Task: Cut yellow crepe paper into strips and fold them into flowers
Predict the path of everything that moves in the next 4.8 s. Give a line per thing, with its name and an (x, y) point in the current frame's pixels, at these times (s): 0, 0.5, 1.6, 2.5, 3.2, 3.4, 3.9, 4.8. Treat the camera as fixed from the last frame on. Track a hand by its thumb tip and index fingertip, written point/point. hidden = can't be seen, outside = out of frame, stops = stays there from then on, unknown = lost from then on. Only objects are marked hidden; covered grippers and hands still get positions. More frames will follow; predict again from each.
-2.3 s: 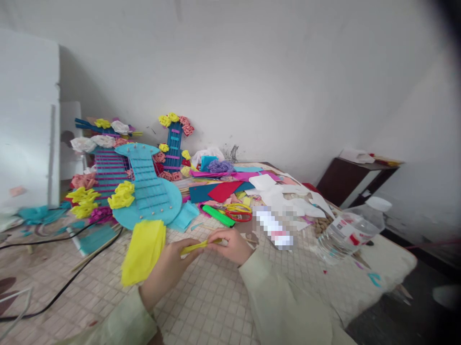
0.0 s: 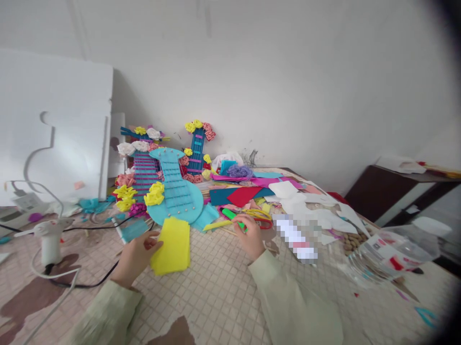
yellow crepe paper sheet: hidden (169, 233) (204, 268) (205, 278) stops
right hand: (236, 223)/(232, 222) (233, 228)/(230, 228) (219, 261)/(216, 249) (217, 254)/(217, 242) (217, 256)/(217, 244) (217, 256)/(217, 244) (217, 252)/(220, 244) (216, 253)/(220, 247)

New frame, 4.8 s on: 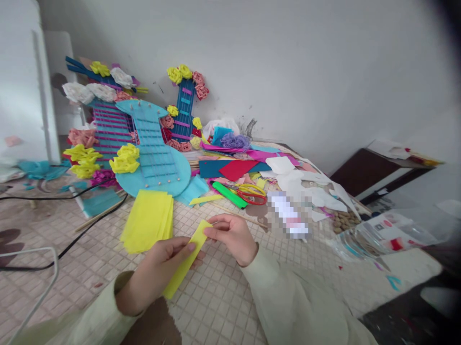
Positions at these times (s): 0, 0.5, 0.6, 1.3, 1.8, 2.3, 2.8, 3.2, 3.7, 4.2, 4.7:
yellow crepe paper sheet: (189, 258) (190, 262) (191, 268) (188, 266) (195, 257) (198, 246) (198, 245) (198, 240) (197, 237) (197, 234) (183, 260)
left hand: (200, 244)/(203, 257) (202, 253)/(202, 260) (201, 252)/(203, 256) (196, 241)/(197, 246) (202, 252)/(201, 255) (201, 256)/(204, 259) (201, 256)/(199, 262) (199, 251)/(197, 260) (199, 249)/(198, 256) (199, 247)/(197, 254) (191, 233)/(184, 245)
right hand: (202, 233)/(207, 225) (203, 234)/(206, 224) (202, 237)/(205, 226) (198, 240)/(198, 239) (200, 235)/(203, 235) (205, 228)/(206, 228) (203, 231)/(204, 232) (202, 231)/(203, 232) (199, 238)/(201, 238) (196, 241)/(199, 242) (184, 269)/(188, 270)

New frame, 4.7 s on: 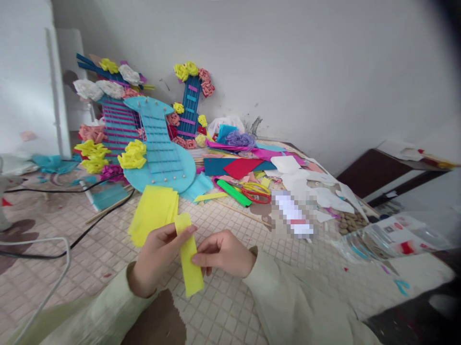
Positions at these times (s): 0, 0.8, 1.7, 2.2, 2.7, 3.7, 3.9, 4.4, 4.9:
yellow crepe paper sheet: (189, 255) (194, 273) (188, 254) (197, 235) (196, 237) (200, 268) (199, 269) (201, 273) (202, 271)
left hand: (196, 229)/(189, 240) (199, 233)/(198, 241) (186, 222)/(187, 226) (198, 234)/(193, 240) (190, 228)/(190, 239) (203, 241)/(201, 249) (200, 239)/(202, 250) (194, 236)/(194, 229) (198, 238)/(195, 232)
right hand: (190, 263)/(193, 264) (189, 258)/(195, 272) (189, 263)/(191, 269) (198, 241)/(197, 251) (196, 245)/(198, 257) (203, 235)/(201, 242) (203, 236)/(202, 244) (199, 241)/(202, 247) (197, 245)/(204, 249)

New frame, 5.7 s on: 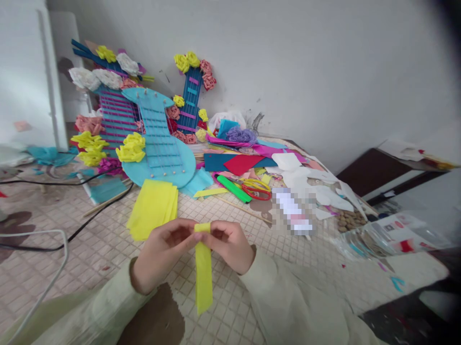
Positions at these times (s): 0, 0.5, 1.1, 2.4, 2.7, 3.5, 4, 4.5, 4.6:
yellow crepe paper sheet: (204, 266) (203, 267) (206, 269) (209, 221) (208, 216) (190, 218) (186, 215) (178, 209) (175, 207)
left hand: (201, 235)/(200, 227) (197, 230)/(197, 231) (199, 231)/(199, 232) (201, 233)/(200, 242) (203, 233)/(204, 239) (206, 237)/(205, 240) (202, 232)/(196, 242) (195, 224)/(190, 234) (193, 221)/(188, 230)
right hand: (198, 237)/(207, 246) (197, 238)/(199, 245) (195, 242)/(194, 249) (217, 219)/(210, 218) (201, 235)/(203, 238) (200, 245)/(202, 245) (203, 239)/(205, 244) (253, 189)/(250, 182) (251, 191)/(248, 182)

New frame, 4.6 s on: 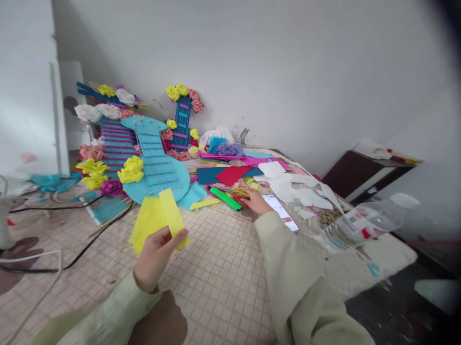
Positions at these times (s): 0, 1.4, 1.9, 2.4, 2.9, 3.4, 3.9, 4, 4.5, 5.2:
yellow crepe paper sheet: (174, 218) (163, 169) (164, 171) (160, 169) (160, 169) (160, 169) (162, 170) (163, 170) (163, 170) (168, 173)
red-handled scissors: (241, 195) (203, 227) stops
left hand: (190, 229)/(186, 238) (185, 178)/(186, 176) (185, 180)/(186, 180) (181, 178)/(183, 179) (181, 177)/(183, 181) (182, 178)/(183, 180) (183, 179)/(184, 181) (182, 179)/(184, 182) (183, 179)/(184, 181) (180, 177)/(186, 175)
right hand: (242, 199)/(239, 191) (200, 240)/(198, 238) (196, 244)/(202, 241) (199, 248)/(201, 242) (199, 250)/(202, 243) (200, 251)/(199, 244) (200, 252)/(200, 245) (200, 252)/(200, 246) (200, 249)/(201, 247) (202, 245)/(202, 247)

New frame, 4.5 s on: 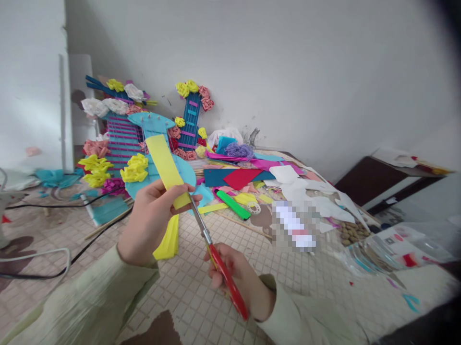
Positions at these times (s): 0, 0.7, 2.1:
yellow crepe paper sheet: (168, 172) (173, 175) (181, 177)
left hand: (190, 183)/(191, 186) (186, 180)/(194, 178) (193, 186)/(202, 186)
right hand: (206, 267)/(207, 264) (209, 262)/(207, 263) (204, 278)/(218, 266)

